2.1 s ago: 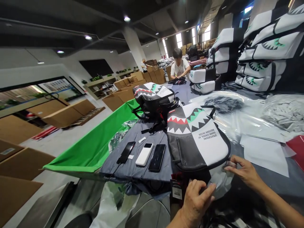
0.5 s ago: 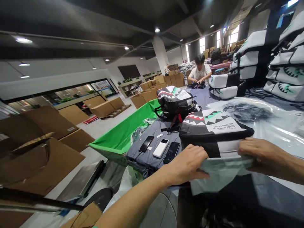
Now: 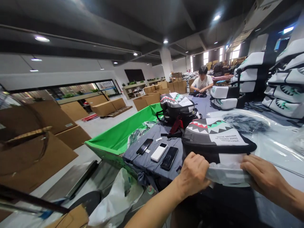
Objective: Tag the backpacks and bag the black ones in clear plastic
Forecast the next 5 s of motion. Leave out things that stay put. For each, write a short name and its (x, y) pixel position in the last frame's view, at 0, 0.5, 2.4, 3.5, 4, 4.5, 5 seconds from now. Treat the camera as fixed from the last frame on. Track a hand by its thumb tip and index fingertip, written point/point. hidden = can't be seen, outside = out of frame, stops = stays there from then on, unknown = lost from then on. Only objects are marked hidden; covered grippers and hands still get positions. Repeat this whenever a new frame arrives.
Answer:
black and white shark-print backpack: (216, 141) (216, 143) (216, 152) (215, 155) (214, 161) (214, 159) (213, 149)
white translucent wrapping sheet: (228, 175) (226, 182) (233, 204) (230, 209) (225, 219) (243, 210) (239, 195)
left hand: (212, 168)/(207, 171) (210, 180)/(206, 184) (222, 211)/(218, 200) (214, 217)/(219, 214) (204, 224)/(203, 222) (238, 216)/(230, 215) (241, 193)/(235, 202)

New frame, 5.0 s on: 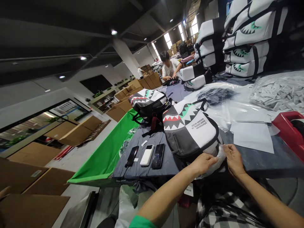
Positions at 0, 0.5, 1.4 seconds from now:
white translucent wrapping sheet: (218, 160) (217, 157) (214, 150)
left hand: (218, 158)/(216, 167) (221, 170)/(215, 171) (215, 141)/(219, 159)
right hand: (223, 143)/(223, 148) (213, 166)/(214, 163) (219, 160)/(209, 158)

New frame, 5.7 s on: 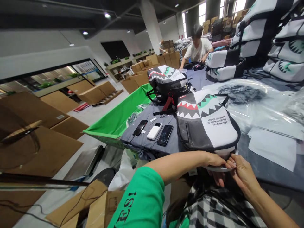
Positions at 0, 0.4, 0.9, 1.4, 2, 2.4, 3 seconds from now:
white translucent wrapping sheet: (219, 168) (231, 163) (234, 157) (239, 153) (238, 157) (237, 154) (240, 154)
left hand: (229, 167)/(229, 177) (236, 168)/(226, 177) (229, 161)/(224, 169) (233, 161)/(231, 169) (248, 185)/(230, 171) (236, 164)/(233, 168) (235, 165)/(238, 164)
right hand: (229, 152)/(235, 160) (229, 147)/(234, 155) outside/(301, 174) outside (244, 172)/(239, 179) (234, 167)/(230, 171) (238, 169)/(233, 175)

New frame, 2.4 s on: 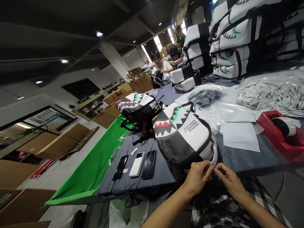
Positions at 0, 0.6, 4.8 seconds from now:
white translucent wrapping sheet: (214, 156) (216, 154) (184, 177)
left hand: (215, 167)/(216, 171) (215, 169)/(218, 165) (218, 187)/(217, 178)

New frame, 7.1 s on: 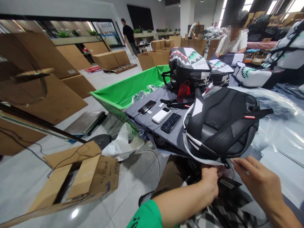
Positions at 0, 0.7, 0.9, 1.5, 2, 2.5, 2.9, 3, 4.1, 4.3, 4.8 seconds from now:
white translucent wrapping sheet: (230, 167) (220, 170) (223, 168) (221, 167) (221, 166) (222, 168) (226, 172) (227, 172) (231, 181) (236, 184) (232, 178)
right hand: (235, 163)/(233, 163) (227, 174)/(221, 168) (227, 174)/(221, 168) (226, 165)/(225, 165) (221, 170)/(222, 166) (224, 166)/(225, 168) (226, 161)/(227, 171) (233, 164)/(234, 168) outside (275, 194)/(271, 208) (227, 164)/(232, 172)

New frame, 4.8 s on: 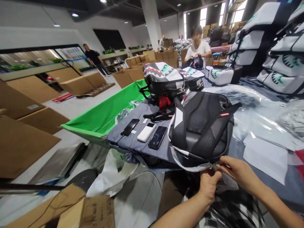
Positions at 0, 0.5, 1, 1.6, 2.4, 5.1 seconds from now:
black and white shark-print backpack: (202, 129) (202, 129) (202, 129) (202, 129) (202, 129) (210, 126)
white translucent wrapping sheet: (223, 177) (221, 177) (218, 174) (207, 166) (207, 167) hidden
left hand: (222, 172)/(219, 160) (216, 166)/(212, 163) (215, 166)/(211, 162) (203, 181)/(202, 172) (201, 168)/(202, 172) (177, 103)/(174, 105)
right hand: (216, 165)/(223, 170) (218, 164)/(217, 168) (217, 166)/(220, 179) (213, 169)/(216, 164) (209, 167)/(212, 166) (204, 131)/(200, 134)

